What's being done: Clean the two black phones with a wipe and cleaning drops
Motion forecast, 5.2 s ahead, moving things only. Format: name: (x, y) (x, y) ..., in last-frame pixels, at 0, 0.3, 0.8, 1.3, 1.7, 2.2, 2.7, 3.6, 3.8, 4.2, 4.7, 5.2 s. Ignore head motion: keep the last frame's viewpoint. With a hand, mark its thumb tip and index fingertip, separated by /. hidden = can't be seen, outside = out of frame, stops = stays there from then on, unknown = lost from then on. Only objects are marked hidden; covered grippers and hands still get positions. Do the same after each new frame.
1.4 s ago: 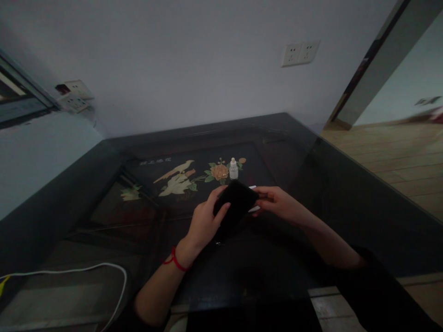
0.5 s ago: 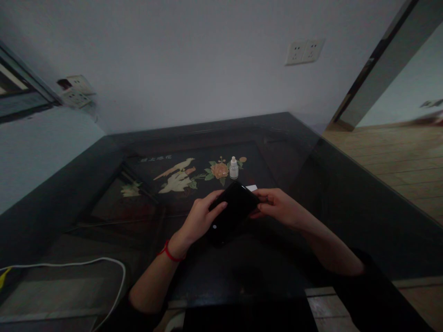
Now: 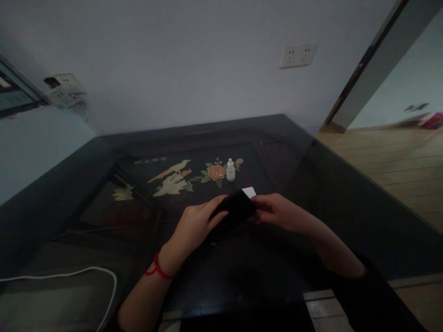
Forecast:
black smartphone: (232, 215) (238, 221) (236, 215) (229, 218) (228, 220) (225, 231) (224, 234) (223, 240) (228, 243) (225, 216) (223, 204) (220, 196)
black phone case: (232, 213) (237, 218) (236, 212) (229, 215) (226, 218) (224, 229) (223, 232) (221, 237) (224, 239) (223, 216) (219, 205) (211, 199)
left hand: (224, 212)/(228, 198) (229, 220)/(232, 204) (228, 217)/(230, 201) (222, 215)/(223, 203) (222, 219)/(225, 206) (226, 223)/(231, 211) (227, 228)/(230, 215) (228, 235)/(230, 221) (230, 239)/(236, 219) (223, 203)/(225, 203) (214, 192)/(214, 179) (222, 205)/(216, 178)
right hand: (256, 216)/(244, 215) (260, 214)/(245, 214) (258, 220)/(250, 217) (252, 220)/(247, 218) (254, 222)/(249, 222) (251, 216)/(240, 214) (250, 225)/(240, 221) (251, 227)/(244, 224) (254, 225)/(247, 223) (249, 184)/(239, 184) (226, 189)/(230, 166) (217, 196)/(223, 174)

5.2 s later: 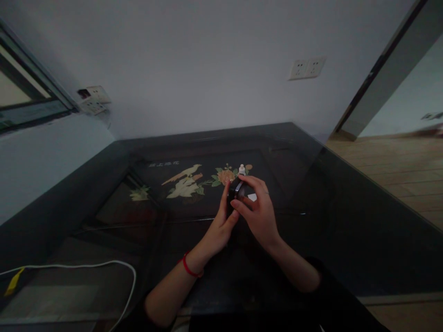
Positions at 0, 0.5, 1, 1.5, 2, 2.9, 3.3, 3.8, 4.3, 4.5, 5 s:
black smartphone: (236, 199) (243, 203) (244, 211) stops
black phone case: (230, 201) (214, 197) (216, 206) (216, 213) (218, 218) stops
white dropper cap: (242, 167) (242, 167) (242, 167) (242, 167) (242, 167) (241, 167) (241, 168) (240, 168) (241, 167) (241, 167) (268, 143)
left hand: (237, 208)/(229, 182) (213, 189)/(208, 181) (211, 195)/(207, 185) (214, 204)/(207, 200) (213, 206)/(204, 194) (211, 206)/(205, 192) (241, 181)/(236, 173) stops
right hand: (232, 199)/(238, 178) (252, 189)/(258, 173) (228, 186)/(234, 180) (225, 190)/(234, 181) unknown

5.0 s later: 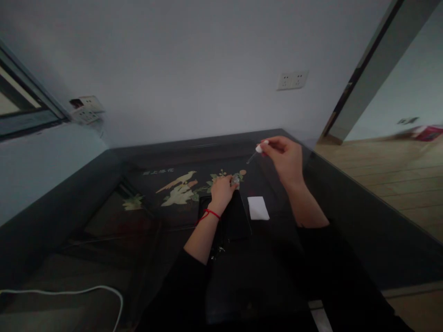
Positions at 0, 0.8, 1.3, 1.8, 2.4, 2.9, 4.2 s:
black phone case: (214, 224) (214, 224) (214, 224) (214, 224) (214, 224) (214, 224) (209, 216)
white wipe: (258, 208) (258, 208) (258, 208) (258, 208) (258, 208) (258, 208) (252, 198)
white dropper cap: (259, 148) (261, 188) (237, 161) (236, 173) stops
left hand: (237, 184)/(233, 180) (236, 183)/(233, 180) (237, 184)/(232, 180) (236, 184)/(233, 181) (236, 185)/(232, 182) (237, 185)/(233, 181) (201, 201)/(204, 195)
right hand: (260, 144)/(259, 143) (261, 182)/(262, 184) (235, 158)/(236, 159) (236, 172)/(232, 170) (232, 173)/(233, 171) (245, 172)/(247, 173) (255, 198)/(249, 188)

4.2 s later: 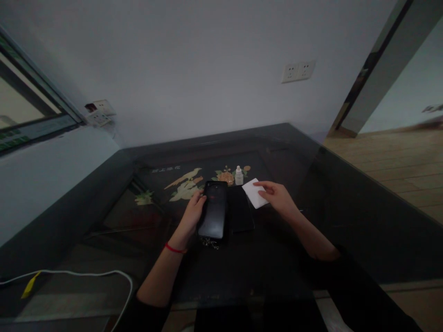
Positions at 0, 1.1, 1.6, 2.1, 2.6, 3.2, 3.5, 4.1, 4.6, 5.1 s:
black phone case: (214, 210) (226, 217) (227, 216) (238, 229) (240, 228) (239, 228) (239, 234) (236, 235) (236, 233) (234, 229)
white wipe: (255, 193) (244, 199) (250, 194) (257, 189) (245, 199) (246, 201) (244, 195) (235, 212) (233, 217) (236, 210)
left hand: (206, 196)/(209, 191) (222, 203)/(229, 202) (222, 203)/(229, 200) (229, 215)/(244, 209) (231, 212)/(242, 211) (232, 214)/(238, 207) (234, 214)/(245, 211) (226, 205)/(245, 208) (228, 208)/(239, 213) (227, 207)/(247, 214)
right hand: (258, 193)/(252, 184) (245, 208)/(240, 188) (248, 199)/(252, 196) (257, 190)/(256, 187) (249, 200)/(240, 193) (249, 207)/(239, 204) (250, 202)/(236, 192) (243, 212)/(231, 206) (242, 218)/(229, 213) (243, 214)/(229, 208)

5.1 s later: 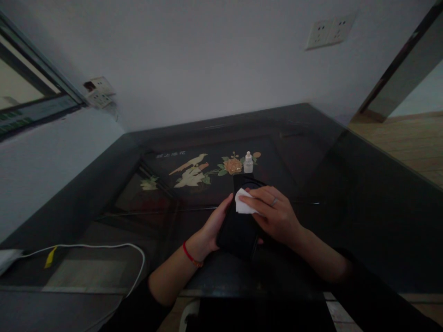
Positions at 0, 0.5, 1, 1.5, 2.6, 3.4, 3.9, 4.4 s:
black phone case: (242, 220) (240, 214) (239, 211) stops
white wipe: (245, 202) (233, 236) (235, 239) (236, 232) (260, 184) (256, 193) (254, 196) (252, 204)
left hand: (234, 197)/(256, 206) (233, 194)/(252, 203) (230, 193)/(254, 200) (225, 192)/(250, 196) (227, 193)/(252, 201) (225, 193)/(247, 198) (230, 193)/(244, 194) (225, 192)/(242, 193)
right hand: (253, 206)/(237, 199) (238, 237)/(226, 230) (241, 238)/(227, 231) (241, 232)/(227, 225) (265, 188)/(254, 184) (259, 198)/(251, 196) (258, 201)/(252, 200) (255, 209)/(250, 208)

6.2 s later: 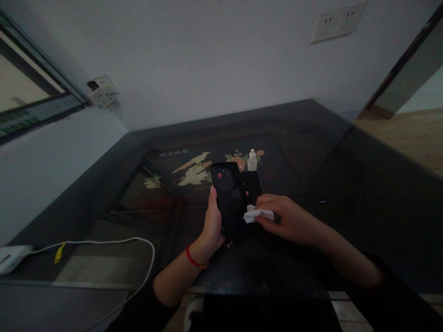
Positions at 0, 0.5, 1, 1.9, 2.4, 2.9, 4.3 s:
black phone case: (230, 200) (249, 220) (253, 226) (250, 222) (248, 218) (249, 219) (253, 225)
white wipe: (257, 214) (244, 215) (254, 194) (257, 216) (262, 206) (261, 207) (260, 200)
left hand: (215, 187)/(238, 184) (235, 196)/(256, 206) (241, 200)/(263, 211) (238, 198)/(262, 205) (237, 196)/(261, 203) (239, 197)/(261, 205) (246, 202)/(264, 211)
right hand: (254, 220)/(251, 225) (248, 218)/(234, 218) (260, 195)/(249, 193) (258, 216)/(251, 218) (265, 207)/(256, 209) (263, 207)/(252, 207) (260, 202)/(253, 201)

